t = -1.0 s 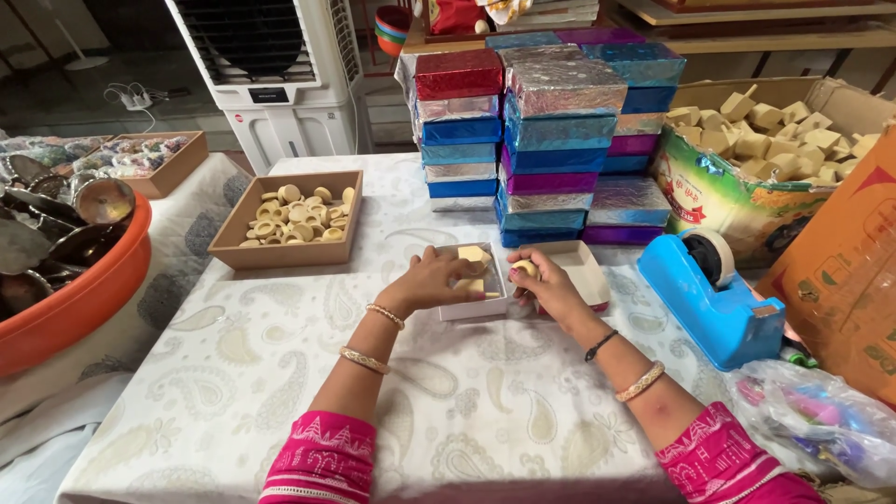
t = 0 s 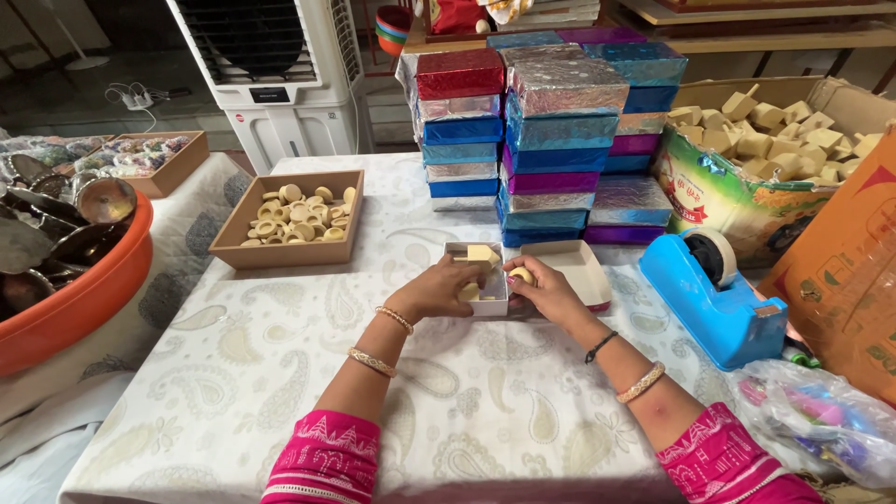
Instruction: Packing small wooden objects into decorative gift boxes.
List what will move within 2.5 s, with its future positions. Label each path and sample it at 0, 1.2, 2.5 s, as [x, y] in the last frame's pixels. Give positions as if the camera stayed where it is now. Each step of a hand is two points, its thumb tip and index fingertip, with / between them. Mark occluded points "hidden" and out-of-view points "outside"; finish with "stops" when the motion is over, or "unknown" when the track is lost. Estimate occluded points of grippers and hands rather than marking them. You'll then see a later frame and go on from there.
small round wooden piece: [521, 276] [512, 277] [528, 248]
left hand: [467, 313]/[485, 283] [495, 264]/[481, 246] [532, 263]/[529, 234]
right hand: [508, 280]/[503, 271] [505, 275]/[501, 261] [536, 254]/[534, 242]

